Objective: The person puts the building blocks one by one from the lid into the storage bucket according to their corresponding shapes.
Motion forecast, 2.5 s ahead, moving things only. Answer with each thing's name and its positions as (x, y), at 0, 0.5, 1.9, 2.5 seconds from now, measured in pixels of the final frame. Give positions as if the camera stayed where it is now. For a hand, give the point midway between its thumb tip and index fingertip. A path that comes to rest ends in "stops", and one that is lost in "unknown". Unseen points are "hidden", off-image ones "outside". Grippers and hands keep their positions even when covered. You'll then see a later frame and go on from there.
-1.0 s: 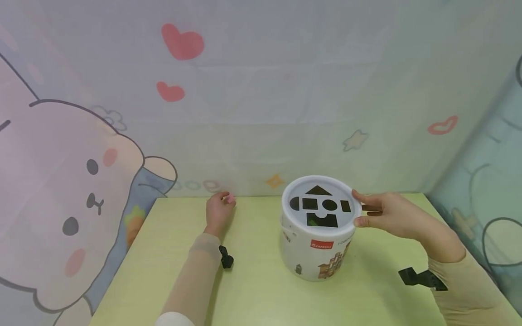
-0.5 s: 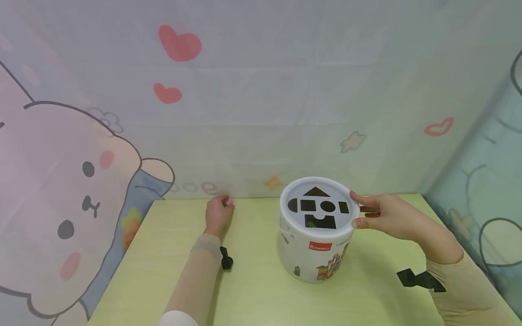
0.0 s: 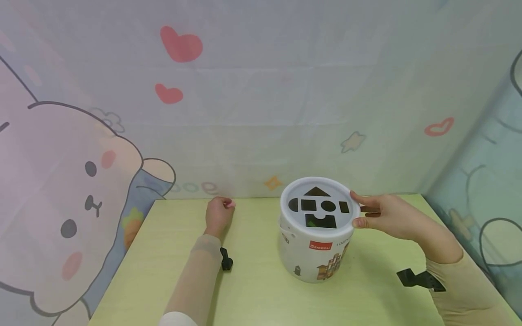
small pink building block: (231, 205) (230, 208) (233, 205) (247, 194)
left hand: (233, 201) (231, 202) (234, 200) (249, 193)

